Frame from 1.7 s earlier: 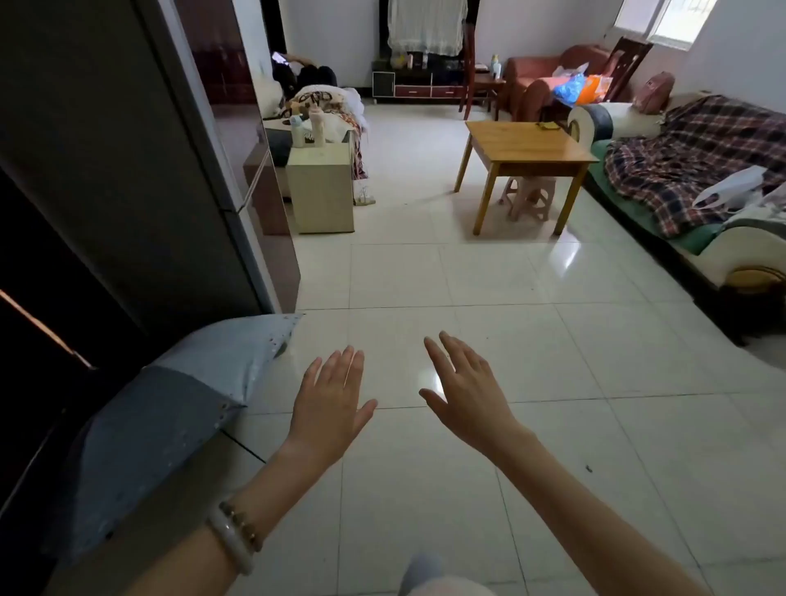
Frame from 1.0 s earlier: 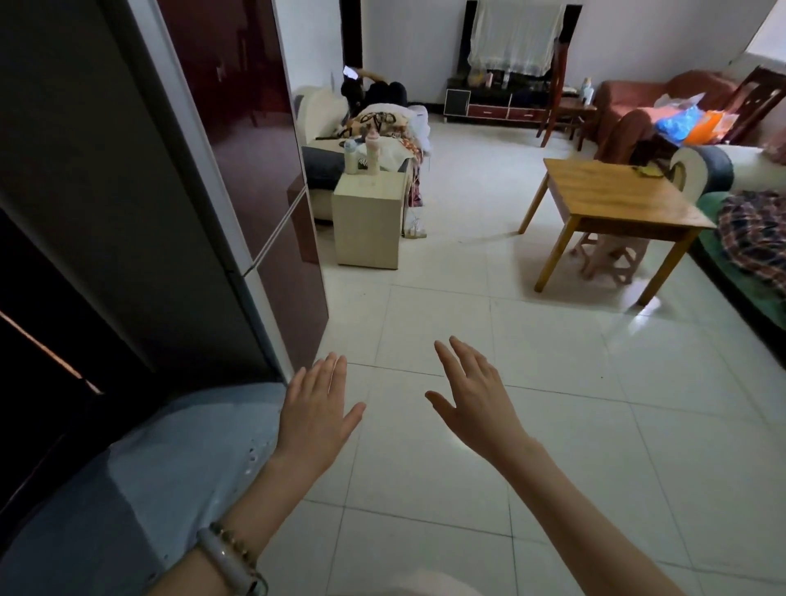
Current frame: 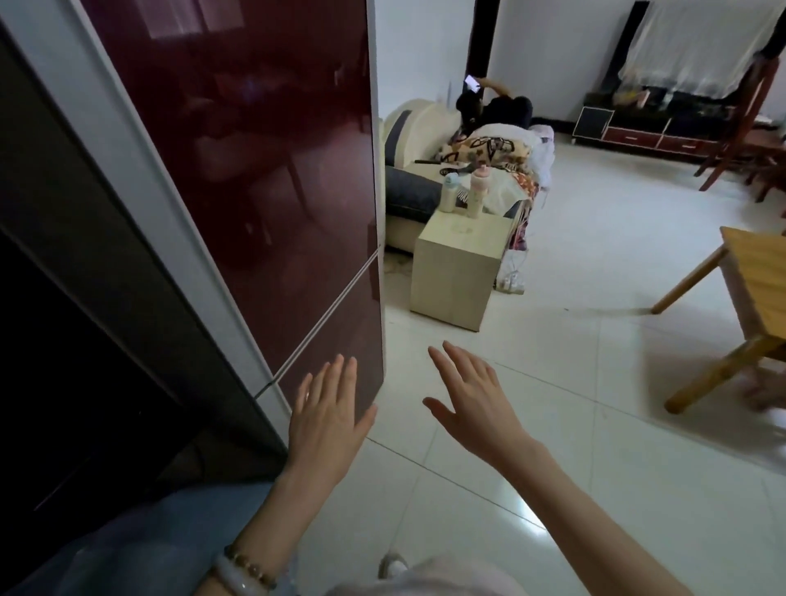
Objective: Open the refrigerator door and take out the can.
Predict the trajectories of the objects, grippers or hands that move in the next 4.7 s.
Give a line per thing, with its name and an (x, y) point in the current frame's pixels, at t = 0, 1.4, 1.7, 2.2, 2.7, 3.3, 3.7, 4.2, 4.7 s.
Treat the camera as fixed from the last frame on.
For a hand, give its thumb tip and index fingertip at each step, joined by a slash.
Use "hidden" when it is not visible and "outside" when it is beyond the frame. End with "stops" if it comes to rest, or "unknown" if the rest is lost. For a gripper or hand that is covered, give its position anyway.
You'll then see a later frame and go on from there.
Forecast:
dark red upper refrigerator door: (252, 154) (252, 154) (271, 69) (310, 71) (436, 105) (534, 107) (509, 87) (489, 71) (487, 51)
left hand: (373, 405)/(346, 369) (199, 263)/(147, 255) (189, 265)/(159, 259) (262, 299)/(246, 277) (444, 318)/(431, 279) (548, 253)/(534, 224) (549, 196)/(527, 144) (536, 147)/(532, 99) (541, 131)/(547, 84)
right hand: (426, 406)/(434, 349) (235, 252)/(185, 212) (250, 268)/(184, 217) (307, 275)/(258, 219) (449, 291)/(444, 208) (586, 227)/(611, 191) (610, 210)/(601, 178) (623, 179)/(615, 141) (610, 116)/(606, 70)

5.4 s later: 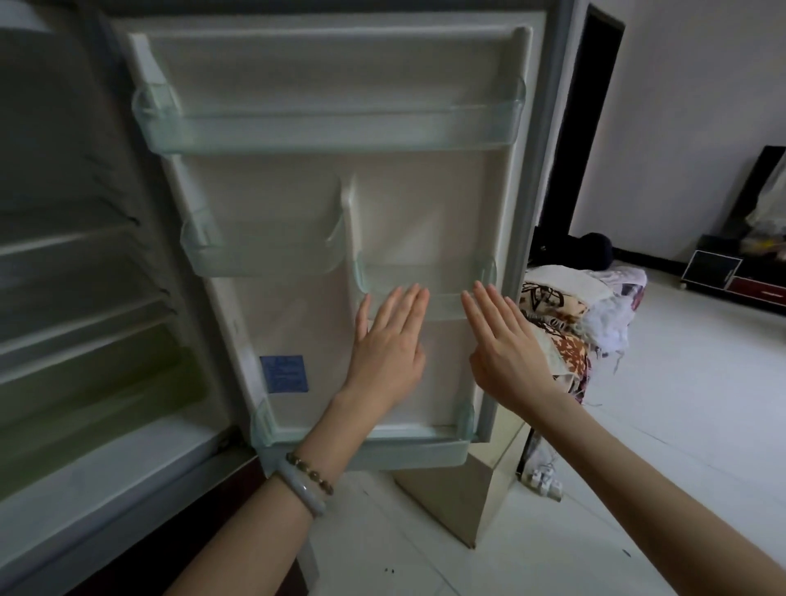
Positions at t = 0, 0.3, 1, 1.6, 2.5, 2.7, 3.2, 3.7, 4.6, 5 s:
blue Pepsi can: outside outside outside outside outside outside outside outside (31, 386) (99, 471)
left hand: (416, 344)/(420, 288) (424, 323)/(426, 268) (384, 352)/(380, 298) (9, 442)/outside outside outside outside outside (71, 388)/(4, 360) (152, 472)/(53, 432)
right hand: (490, 353)/(473, 296) (484, 344)/(470, 288) (437, 352)/(425, 300) (85, 414)/(71, 359) outside outside outside outside (143, 414)/(97, 395) (226, 481)/(159, 466)

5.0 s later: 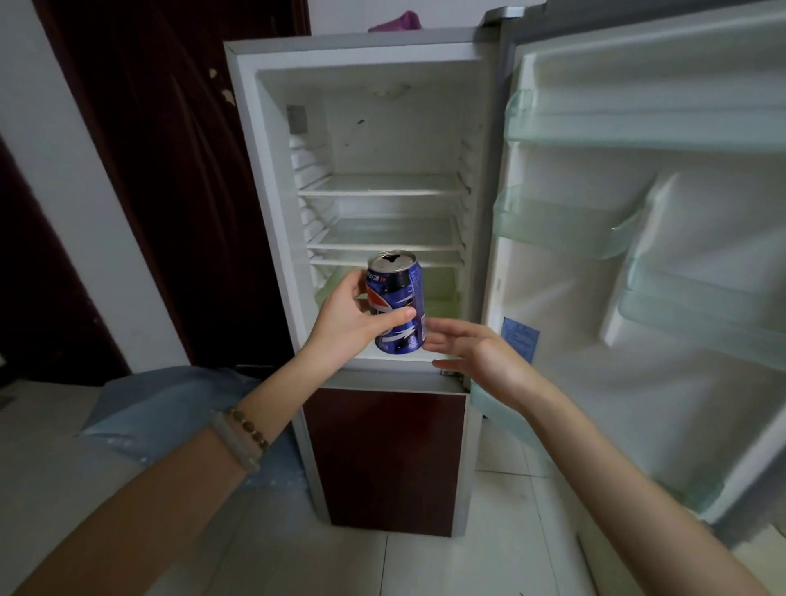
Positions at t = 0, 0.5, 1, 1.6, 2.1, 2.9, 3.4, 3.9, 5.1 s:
dark red upper refrigerator door: (639, 258) (639, 258) (639, 258) (639, 258) (639, 258) (561, 253) (548, 277) (515, 296) (413, 256)
blue Pepsi can: (395, 304) (432, 432) (582, 521) outside outside outside outside outside (188, 470)
left hand: (414, 314)/(388, 278) (467, 458)/(419, 385) (646, 569)/(554, 462) outside outside outside outside outside (202, 497)/(171, 441)
right hand: (440, 351)/(416, 324) (491, 487)/(460, 448) (633, 571)/(606, 534) outside outside outside outside outside/(770, 506) (311, 442)/(273, 408)

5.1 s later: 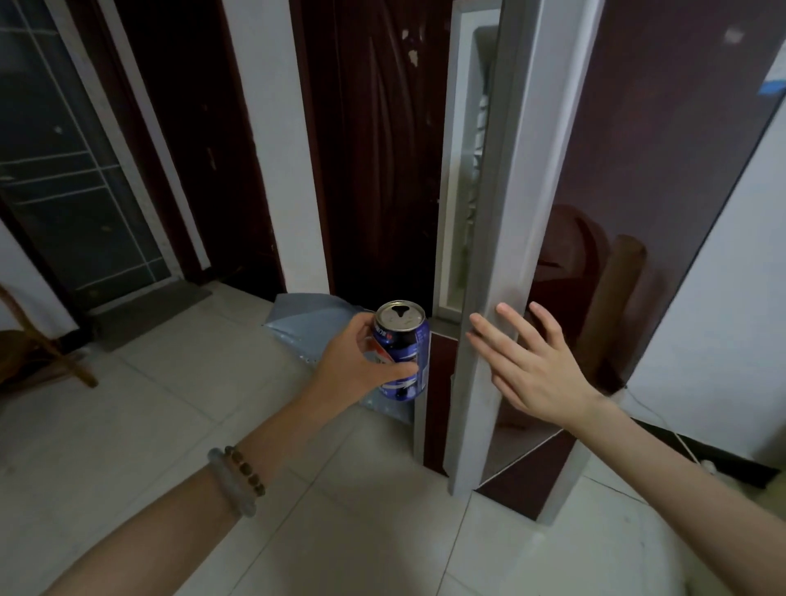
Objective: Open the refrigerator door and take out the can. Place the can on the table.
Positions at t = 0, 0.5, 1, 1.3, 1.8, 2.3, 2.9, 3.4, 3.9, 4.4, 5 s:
dark red upper refrigerator door: (614, 221) (480, 185) (456, 156) (443, 149) (454, 141) (442, 154) (442, 154) (442, 154) hidden hidden hidden
blue Pepsi can: (402, 350) (361, 270) (360, 231) (372, 216) (385, 197) (390, 196) (370, 227) (322, 282) (168, 439) outside hidden
left hand: (412, 371)/(392, 326) (368, 290)/(365, 257) (368, 246)/(365, 225) (376, 233)/(377, 212) (386, 210)/(398, 198) (389, 210)/(405, 198) (363, 244)/(388, 227) (307, 286)/(342, 290) (156, 431)/(172, 463) outside unknown
right hand: (494, 359)/(472, 322) (422, 288)/(414, 267) (413, 247)/(405, 230) (415, 229)/(412, 215) (429, 219)/(429, 208) (417, 227)/(418, 209) (371, 264)/(373, 258) (312, 330)/(324, 327) (140, 521)/(179, 523) outside unknown

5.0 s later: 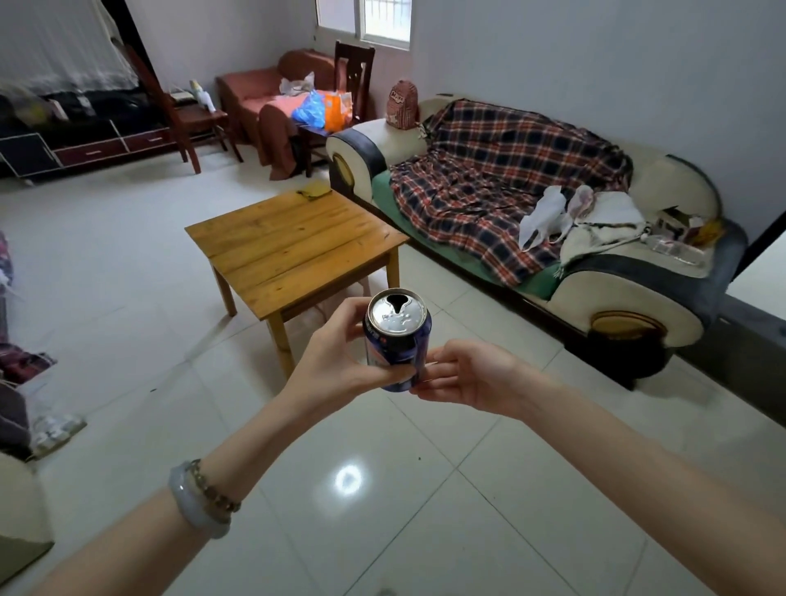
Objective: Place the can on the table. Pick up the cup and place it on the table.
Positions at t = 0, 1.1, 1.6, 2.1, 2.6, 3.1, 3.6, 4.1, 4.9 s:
blue Pepsi can: (398, 339) (368, 144) (312, 118) (291, 129) (299, 192) (303, 224) (304, 225) (304, 225) hidden
left hand: (412, 373)/(390, 305) (380, 158)/(360, 133) (325, 128)/(306, 110) (302, 138)/(284, 124) (309, 200)/(294, 187) (312, 228)/(297, 221) (303, 218)/(284, 215) (272, 161)/(248, 153) (190, 254)/(144, 243)
right hand: (433, 361)/(410, 369) (384, 166)/(374, 172) (327, 138)/(320, 143) (303, 148)/(300, 147) (310, 202)/(302, 203) (316, 231)/(306, 233) (315, 211)/(307, 214) (279, 136)/(261, 128) (193, 222)/(151, 213)

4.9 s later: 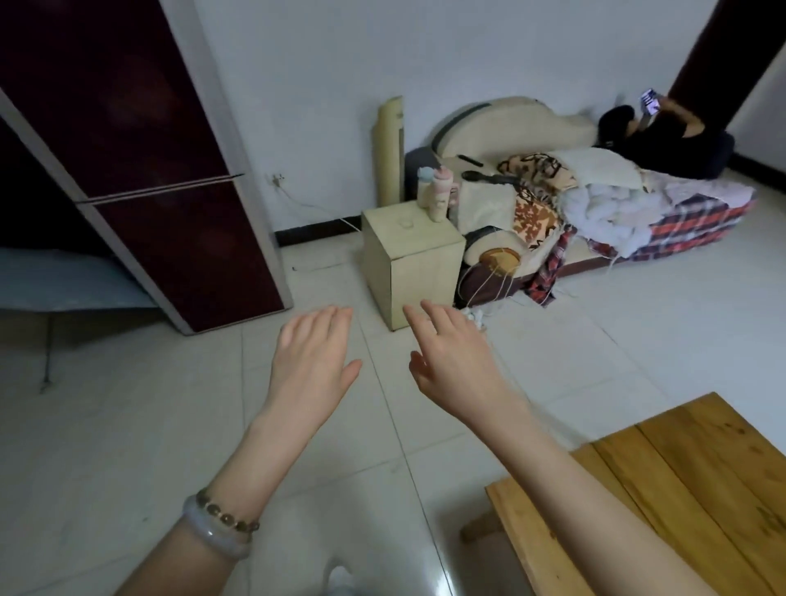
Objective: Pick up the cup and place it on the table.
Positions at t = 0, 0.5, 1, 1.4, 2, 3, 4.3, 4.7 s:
clear plastic cup: (411, 222) (411, 222) (411, 222) (411, 222) (411, 222) (411, 222) (409, 214) (412, 176)
left hand: (354, 370)/(342, 316) (253, 293)/(234, 240) (248, 220)/(236, 181) (258, 187)/(251, 153) (289, 142)/(294, 115) (379, 157)/(387, 144) (405, 210)/(410, 208) (403, 172)/(415, 168)
right hand: (424, 372)/(417, 318) (285, 280)/(288, 238) (274, 205)/(275, 175) (287, 176)/(289, 150) (307, 142)/(317, 121) (392, 169)/(404, 162) (408, 216)/(413, 214) (407, 175)/(415, 172)

